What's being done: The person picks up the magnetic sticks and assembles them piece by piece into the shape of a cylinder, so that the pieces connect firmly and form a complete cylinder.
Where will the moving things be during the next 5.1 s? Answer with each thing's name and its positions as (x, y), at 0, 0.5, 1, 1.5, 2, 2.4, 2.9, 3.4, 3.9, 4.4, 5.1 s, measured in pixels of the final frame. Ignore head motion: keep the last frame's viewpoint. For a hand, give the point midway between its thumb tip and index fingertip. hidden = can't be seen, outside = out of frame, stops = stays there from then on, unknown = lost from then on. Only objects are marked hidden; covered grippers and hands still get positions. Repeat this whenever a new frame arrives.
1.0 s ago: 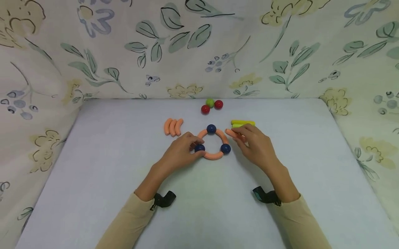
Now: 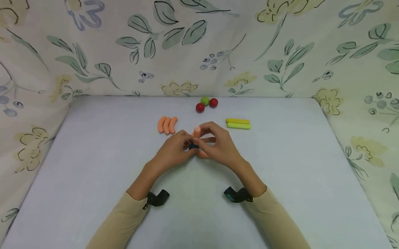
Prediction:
lime green magnetic stick: (239, 126) (239, 126) (239, 126) (239, 126) (239, 126) (237, 125) (237, 128) (236, 130) (221, 119) (210, 115) (207, 118)
right hand: (195, 138) (193, 141) (193, 141) (208, 129) (226, 122) (231, 126) (235, 129) (234, 131) (220, 120) (210, 115) (207, 119)

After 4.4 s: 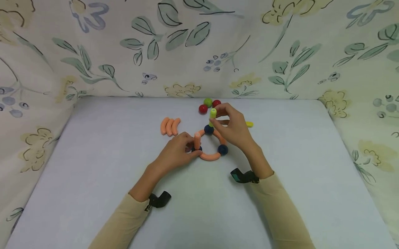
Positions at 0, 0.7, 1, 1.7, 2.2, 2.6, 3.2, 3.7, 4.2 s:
yellow magnetic stick: (247, 124) (247, 124) (247, 124) (247, 124) (247, 124) (247, 124) (247, 124) (238, 125) (238, 133)
right hand: (213, 116) (210, 120) (209, 121) (209, 122) (209, 122) (209, 123) (219, 122) (234, 123) (239, 131)

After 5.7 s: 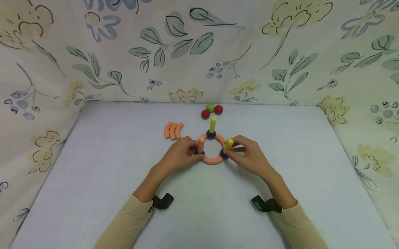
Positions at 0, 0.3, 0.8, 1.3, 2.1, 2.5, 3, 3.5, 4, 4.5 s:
red magnetic ball: (218, 109) (218, 109) (218, 109) (218, 109) (218, 109) (218, 109) (218, 110) (219, 115) (224, 121) (228, 118)
right hand: (226, 151) (226, 151) (226, 152) (225, 153) (233, 127) (225, 115) (217, 112) (219, 115) (222, 121) (226, 119)

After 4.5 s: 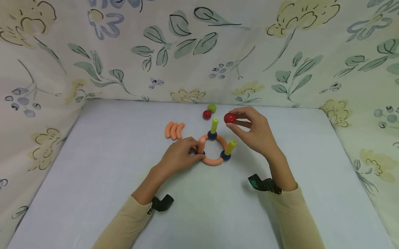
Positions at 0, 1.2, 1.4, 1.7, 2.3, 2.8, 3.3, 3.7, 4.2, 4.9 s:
red magnetic ball: (230, 119) (203, 139) stops
red magnetic ball: (207, 115) (207, 115) (207, 115) (207, 115) (207, 115) (207, 115) (207, 115) (207, 117) (212, 120) (224, 118)
right hand: (228, 120) (202, 143) (204, 140) (218, 128) (228, 117) (215, 112) (209, 116) (207, 119) (212, 122) (223, 119)

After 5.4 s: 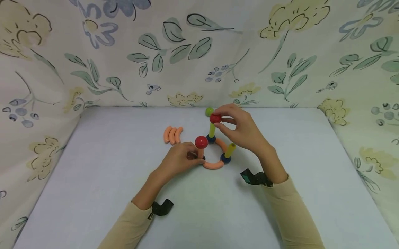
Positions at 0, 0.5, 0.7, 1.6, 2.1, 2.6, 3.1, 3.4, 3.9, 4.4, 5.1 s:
curved peach magnetic stick: (166, 134) (166, 134) (166, 134) (166, 134) (166, 134) (166, 134) (166, 134) (166, 132) (164, 135) (185, 125) (198, 127)
left hand: (203, 161) (202, 161) (202, 161) (203, 162) (203, 162) (203, 162) (174, 137) (166, 132) (163, 134) (188, 122) (199, 125)
right hand: (214, 121) (219, 113) (230, 110) (229, 120) (232, 132) (228, 159) stops

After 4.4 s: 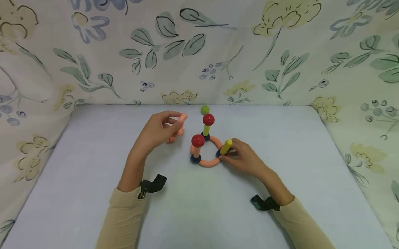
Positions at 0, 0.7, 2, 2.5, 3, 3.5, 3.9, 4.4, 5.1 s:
straight peach magnetic stick: (196, 151) (196, 151) (196, 151) (196, 151) (197, 152) (202, 159) (207, 163) (211, 161) (216, 155)
lime green magnetic stick: (206, 130) (206, 130) (206, 130) (206, 130) (207, 129) (201, 132) (196, 136) (188, 144) (190, 143)
yellow magnetic stick: (226, 147) (226, 147) (226, 147) (226, 147) (226, 147) (227, 144) (222, 138) (216, 134) (213, 129)
red magnetic ball: (198, 140) (198, 140) (198, 140) (198, 140) (199, 141) (204, 148) (210, 152) (214, 150) (219, 145)
red magnetic ball: (208, 120) (208, 120) (208, 120) (208, 120) (210, 116) (202, 120) (194, 126) (189, 130) (190, 131)
curved peach magnetic stick: (179, 123) (193, 125) (196, 125) (195, 125) (196, 125) (194, 133) (194, 142) (195, 146) (200, 145)
left hand: (182, 120) (194, 122) (195, 122) (199, 128) (202, 133) (198, 142) (194, 147) (190, 150) (192, 150)
right hand: (220, 156) (220, 157) (220, 157) (220, 157) (219, 157) (221, 154) (219, 148) (213, 142) (210, 139)

